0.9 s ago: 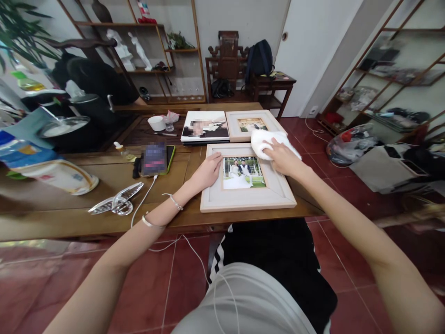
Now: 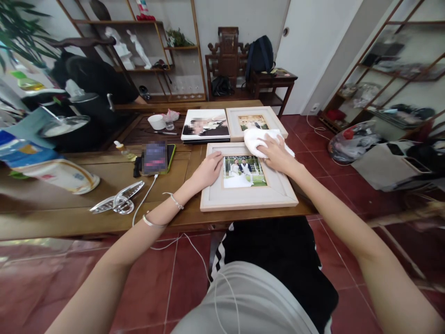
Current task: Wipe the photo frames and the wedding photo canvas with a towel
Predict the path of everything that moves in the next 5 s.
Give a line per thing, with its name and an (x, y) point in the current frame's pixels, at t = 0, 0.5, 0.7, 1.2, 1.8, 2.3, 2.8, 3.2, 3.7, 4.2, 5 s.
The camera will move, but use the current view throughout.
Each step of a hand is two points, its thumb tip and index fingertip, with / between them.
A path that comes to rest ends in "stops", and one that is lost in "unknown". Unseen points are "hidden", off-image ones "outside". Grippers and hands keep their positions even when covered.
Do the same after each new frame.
white fluffy towel: (265, 143) (276, 180) (274, 183) (267, 144) (274, 189) (270, 145) (277, 194) (271, 153) (274, 170) (264, 175) (266, 169)
right hand: (266, 156)/(255, 150) (279, 201)/(256, 194) (272, 205)/(250, 195) (263, 156)/(251, 148) (270, 215)/(248, 202) (265, 159)/(253, 150) (278, 222)/(253, 212) (264, 168)/(251, 157) (271, 190)/(253, 185) (256, 196)/(241, 186) (265, 190)/(247, 185)

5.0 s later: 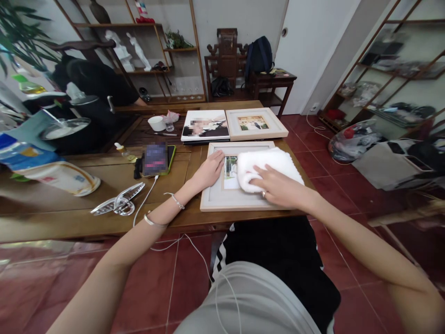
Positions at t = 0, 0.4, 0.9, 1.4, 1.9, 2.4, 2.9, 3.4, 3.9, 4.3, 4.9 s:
white fluffy towel: (266, 169) (264, 174) (263, 149) (256, 189) (254, 145) (260, 191) (257, 147) (240, 173) (267, 174) (241, 129) (278, 140)
left hand: (224, 162)/(227, 155) (221, 162)/(227, 155) (222, 162)/(227, 155) (221, 162)/(225, 155) (222, 162)/(227, 155) (221, 162)/(226, 154) (222, 162)/(228, 155) (217, 150)/(220, 144) (225, 164)/(229, 157) (227, 166)/(230, 158) (224, 163)/(229, 157)
right hand: (266, 190)/(247, 185) (262, 195)/(243, 188) (255, 167)/(242, 161) (257, 214)/(235, 208) (255, 161)/(237, 154) (264, 213)/(239, 213) (254, 164)/(238, 156) (236, 192)/(219, 191) (276, 191)/(255, 189) (249, 148)/(230, 142) (290, 149)/(276, 142)

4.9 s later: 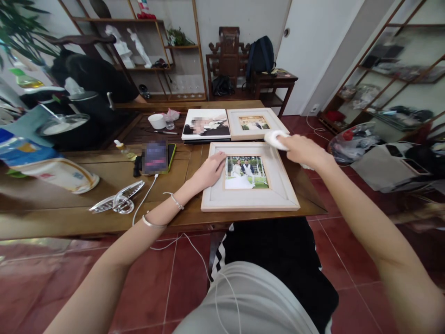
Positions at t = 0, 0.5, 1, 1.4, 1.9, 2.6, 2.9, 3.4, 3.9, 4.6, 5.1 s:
white fluffy towel: (279, 140) (276, 146) (283, 192) (273, 144) (280, 180) (273, 145) (273, 159) (273, 177) (271, 150) (270, 160) (272, 156)
left hand: (225, 163)/(229, 157) (220, 160)/(229, 156) (218, 162)/(228, 155) (218, 162)/(227, 155) (215, 163)/(228, 155) (216, 163)/(229, 155) (218, 162)/(229, 156) (217, 162)/(229, 155) (219, 161)/(229, 156) (224, 163)/(228, 155) (223, 163)/(228, 157)
right hand: (291, 150)/(277, 143) (278, 161)/(264, 158) (291, 216)/(263, 206) (271, 161)/(258, 150) (280, 200)/(260, 192) (271, 161)/(259, 150) (273, 177)/(254, 171) (282, 201)/(255, 193) (269, 167)/(252, 160) (270, 178)/(251, 167) (272, 175)/(254, 167)

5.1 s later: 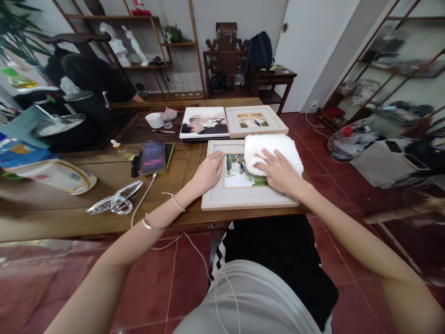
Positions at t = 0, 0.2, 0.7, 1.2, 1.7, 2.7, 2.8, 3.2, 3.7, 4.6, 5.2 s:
white fluffy towel: (272, 154) (275, 175) (271, 162) (267, 144) (272, 136) (261, 177) (259, 167) (253, 142) (260, 186) (247, 176) (264, 98)
right hand: (272, 173)/(254, 166) (279, 198)/(255, 190) (269, 182)/(250, 172) (265, 161)/(249, 152) (283, 154)/(273, 135) (267, 196)/(239, 190) (262, 184)/(239, 177) (255, 158)/(236, 152) (269, 205)/(239, 202) (253, 192)/(228, 193) (262, 132)/(245, 120)

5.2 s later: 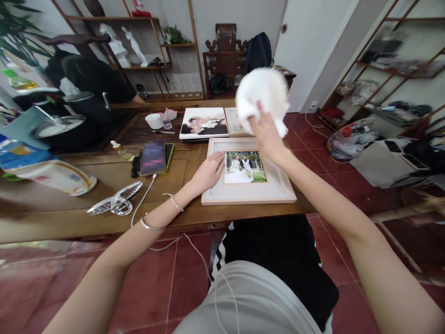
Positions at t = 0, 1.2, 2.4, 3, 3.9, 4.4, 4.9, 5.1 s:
white fluffy towel: (262, 99) (278, 124) (269, 137) (277, 173) (273, 154) (271, 164) (270, 140) (273, 158)
right hand: (261, 133)/(243, 120) (276, 143)/(258, 136) (263, 149)/(252, 139) (275, 189)/(257, 186) (271, 169)/(254, 166) (268, 184)/(249, 172) (265, 154)/(252, 146) (268, 174)/(251, 169)

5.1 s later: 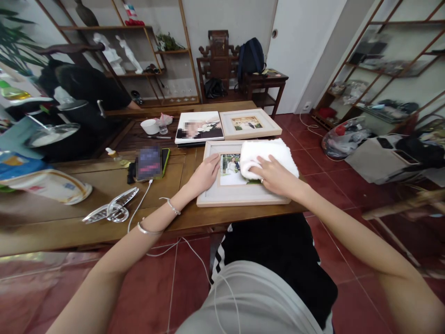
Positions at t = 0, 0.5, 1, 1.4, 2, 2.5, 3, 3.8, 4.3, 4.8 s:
white fluffy towel: (268, 159) (264, 163) (260, 148) (264, 185) (258, 139) (264, 176) (258, 156) (258, 184) (248, 134) (252, 180)
right hand: (264, 175)/(247, 170) (261, 181)/(244, 169) (256, 163)/(242, 157) (260, 207)/(240, 201) (252, 154)/(240, 145) (262, 195)/(243, 191) (255, 175)/(239, 167) (262, 201)/(241, 202) (247, 152)/(231, 143) (256, 196)/(234, 198)

